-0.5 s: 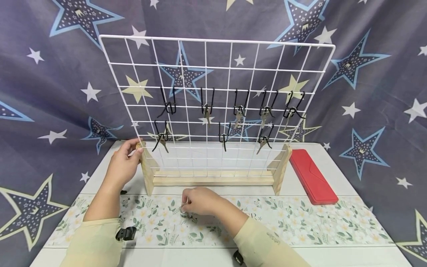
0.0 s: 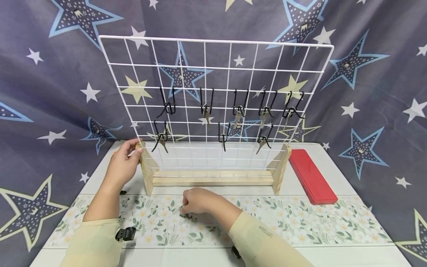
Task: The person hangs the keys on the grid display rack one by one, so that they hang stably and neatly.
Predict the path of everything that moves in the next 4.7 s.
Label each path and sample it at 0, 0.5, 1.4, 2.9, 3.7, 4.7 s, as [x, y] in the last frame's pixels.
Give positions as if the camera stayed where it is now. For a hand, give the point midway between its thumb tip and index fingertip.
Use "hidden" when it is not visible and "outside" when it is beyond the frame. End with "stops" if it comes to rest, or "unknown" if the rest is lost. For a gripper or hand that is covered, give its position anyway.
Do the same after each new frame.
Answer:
metal key on a ring: [185, 214] [186, 214] [185, 210] [178, 184] [174, 164] [164, 139]
right hand: [180, 208] [181, 209] [185, 205] [175, 178] [173, 155] [165, 130]

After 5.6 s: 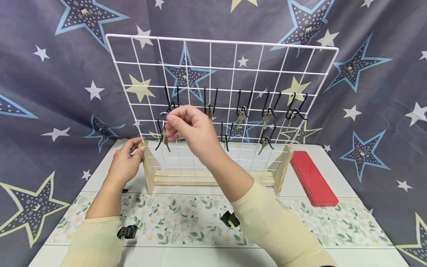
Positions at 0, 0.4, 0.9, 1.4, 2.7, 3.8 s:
metal key on a ring: [164, 123] [167, 120] [170, 112] [172, 109] stops
right hand: [165, 118] [167, 115] [168, 111] [171, 107] [169, 124] [198, 178]

